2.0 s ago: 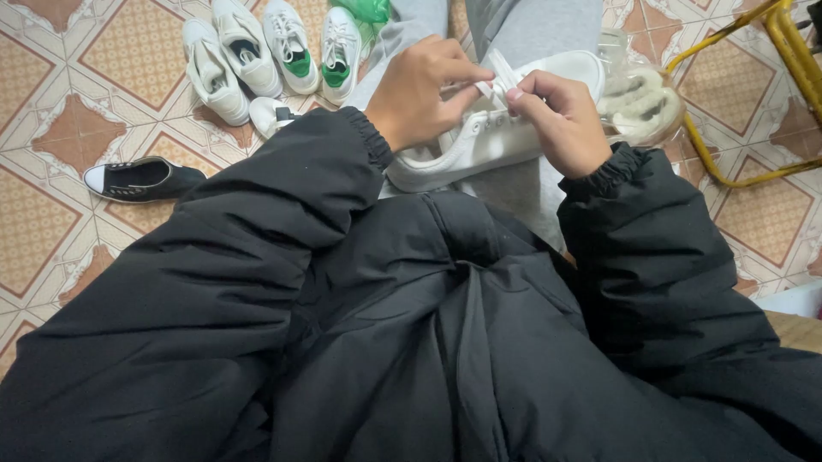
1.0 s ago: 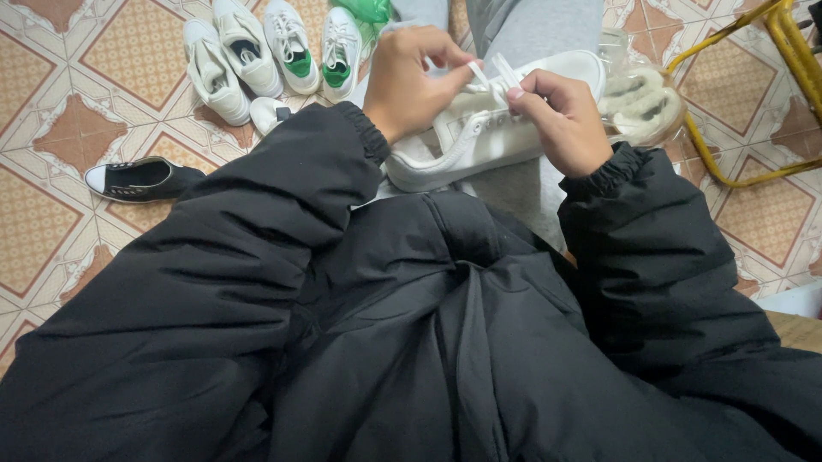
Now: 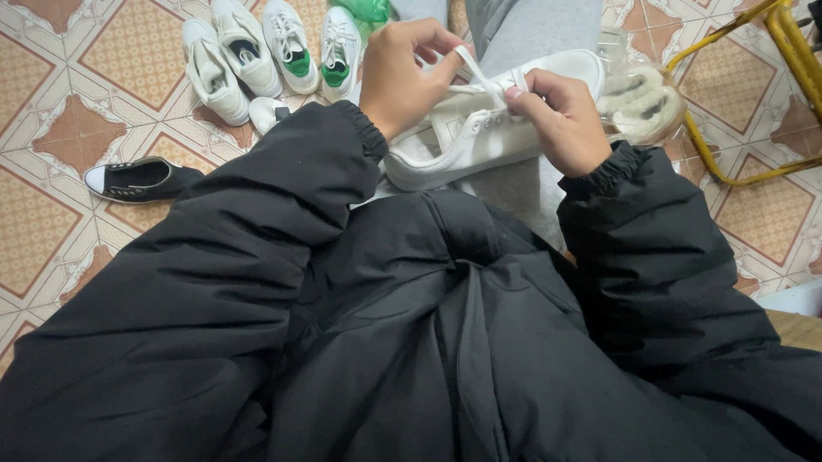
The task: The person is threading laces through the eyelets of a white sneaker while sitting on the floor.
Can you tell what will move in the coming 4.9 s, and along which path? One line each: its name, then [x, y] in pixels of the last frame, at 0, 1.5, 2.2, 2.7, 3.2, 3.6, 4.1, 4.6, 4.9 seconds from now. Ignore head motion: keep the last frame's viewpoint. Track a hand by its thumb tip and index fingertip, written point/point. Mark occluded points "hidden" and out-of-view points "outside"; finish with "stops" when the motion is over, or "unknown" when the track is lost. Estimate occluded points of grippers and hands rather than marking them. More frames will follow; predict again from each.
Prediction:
left hand: [462, 56]/[464, 54] [446, 72]/[448, 70] [424, 46]/[424, 51] [430, 52]/[428, 54] [426, 41]/[420, 38] [426, 32]/[423, 31] [437, 48]/[437, 48] [424, 47]/[430, 43] [420, 41]/[423, 42]

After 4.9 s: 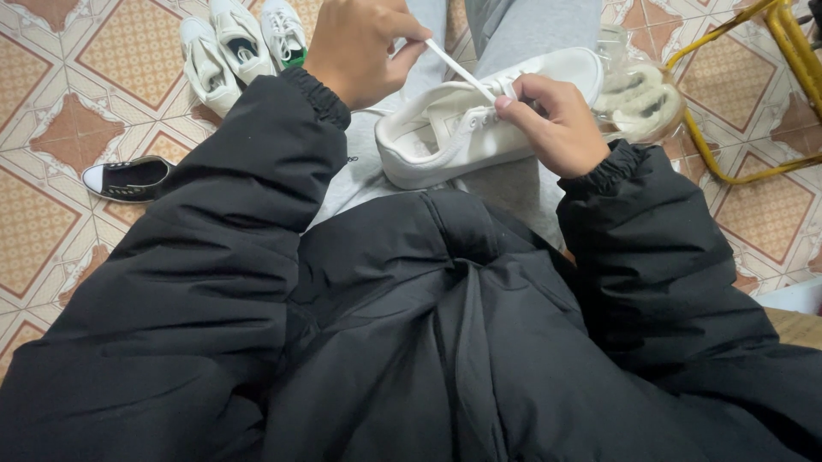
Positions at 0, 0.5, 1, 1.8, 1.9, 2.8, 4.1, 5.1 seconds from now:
left hand: [419, 41]/[422, 41] [412, 31]/[413, 29] [405, 29]/[406, 23] [401, 24]/[400, 21] [401, 23]/[400, 21] [401, 32]/[407, 27] [412, 45]/[417, 35] [423, 43]/[426, 43]
right hand: [503, 105]/[506, 119] [504, 102]/[508, 115] [505, 102]/[508, 115] [502, 104]/[507, 116] [502, 104]/[507, 116] [498, 114]/[505, 115] stops

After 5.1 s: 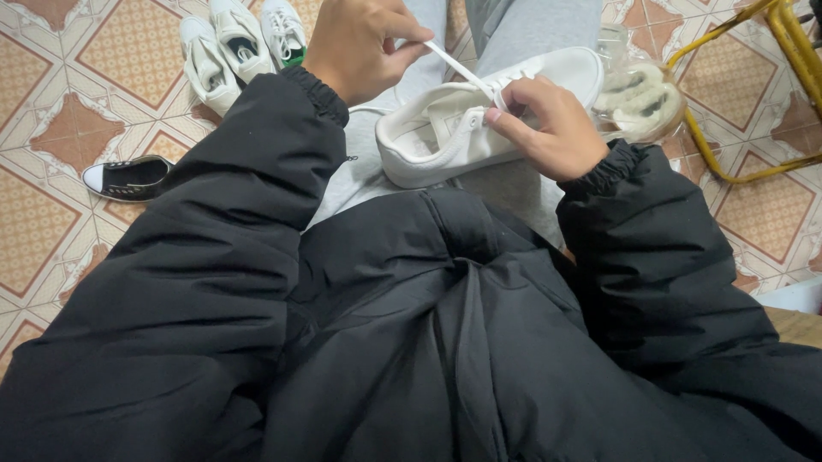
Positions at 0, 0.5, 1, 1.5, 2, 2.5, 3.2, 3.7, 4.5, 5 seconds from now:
left hand: [423, 41]/[425, 41] [416, 40]/[420, 38] [409, 38]/[414, 35] [408, 41]/[415, 38] [409, 43]/[414, 42] [402, 42]/[409, 43] [412, 11]/[426, 10] outside/[390, 21] outside/[362, 1] outside/[371, 6]
right hand: [495, 118]/[504, 119] [494, 117]/[506, 119] [494, 118]/[507, 119] [494, 118]/[507, 119] [495, 119]/[507, 118] [495, 118]/[508, 119] [527, 87]/[524, 103] [540, 84]/[538, 93] [534, 98]/[535, 97] [533, 87]/[535, 93]

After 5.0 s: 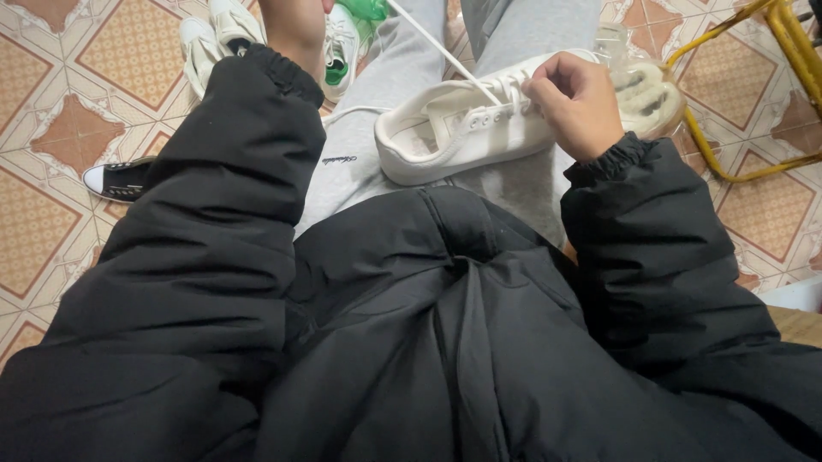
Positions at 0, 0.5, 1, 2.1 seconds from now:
white shoelace: [467, 73] [484, 88] [486, 89] [509, 118]
left hand: outside/[370, 5] [400, 19]/[391, 4] [447, 80]/[463, 67] [558, 255]/[538, 249]

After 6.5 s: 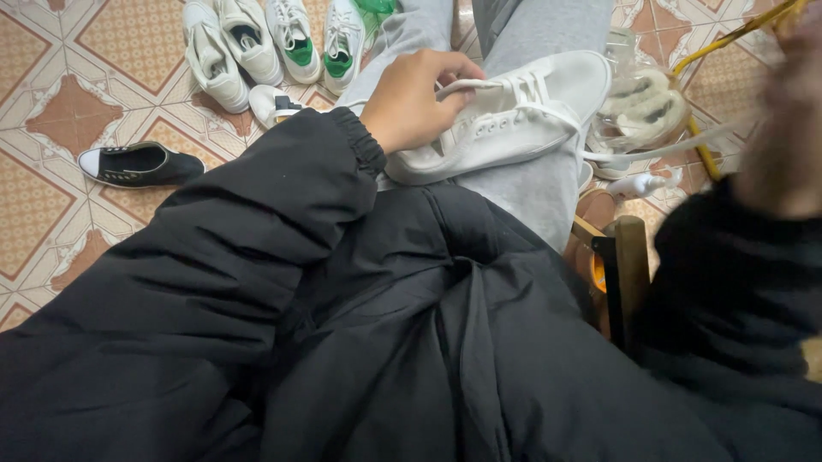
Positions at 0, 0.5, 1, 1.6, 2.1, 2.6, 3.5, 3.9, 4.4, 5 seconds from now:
white shoelace: [565, 122] [517, 90] [509, 95] [509, 93] [506, 92] [498, 98] [506, 90] [505, 88] [508, 92] [505, 83]
left hand: [464, 97]/[479, 81] [468, 111]/[490, 98] [470, 112]/[482, 107] [468, 117]/[494, 96] [473, 118]/[493, 95] [474, 118]/[489, 95] [468, 113]/[482, 93] [466, 111]/[487, 93] [466, 113]/[492, 80] [465, 102]/[497, 80]
right hand: [766, 16]/[765, 6] [552, 80]/[537, 73] [544, 85]/[524, 82] [543, 82]/[526, 78] [540, 83]/[520, 76] [526, 89]/[506, 86] [519, 100]/[505, 66] [523, 104]/[507, 68] [519, 105]/[509, 79] [510, 105]/[516, 105]

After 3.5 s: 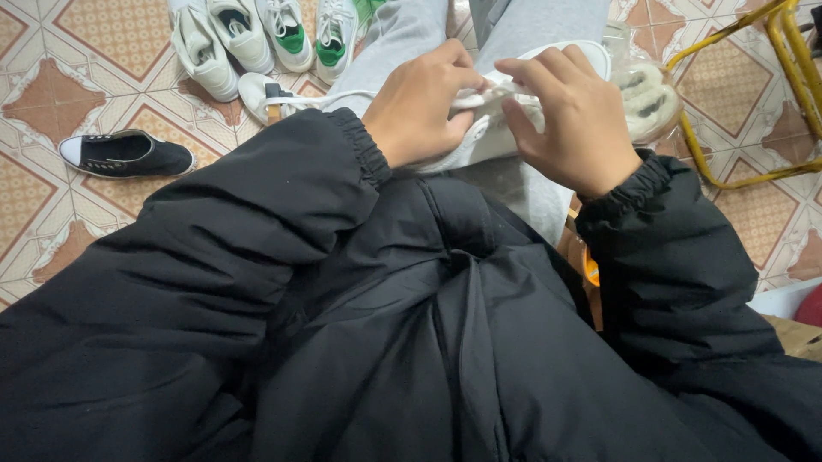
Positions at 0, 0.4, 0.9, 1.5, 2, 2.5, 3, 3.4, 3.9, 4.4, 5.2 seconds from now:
white shoelace: [503, 89] [503, 87] [506, 90] [503, 82] [500, 82] [495, 84] [496, 96] [483, 118] [484, 109] [486, 98] [474, 118]
left hand: [466, 111]/[480, 91] [463, 110]/[484, 92] [463, 112]/[489, 79] [462, 101]/[495, 78] [471, 96]/[487, 77] [469, 95]/[488, 78] [465, 91]/[485, 77] stops
right hand: [517, 99]/[504, 65] [520, 103]/[505, 66] [517, 104]/[508, 78] [508, 104]/[514, 104] [492, 93]/[505, 94] [494, 90]/[502, 88] [503, 112]/[513, 121] [491, 162]/[496, 176] [477, 127]/[496, 143] [481, 111]/[483, 120] [470, 153]/[468, 173]

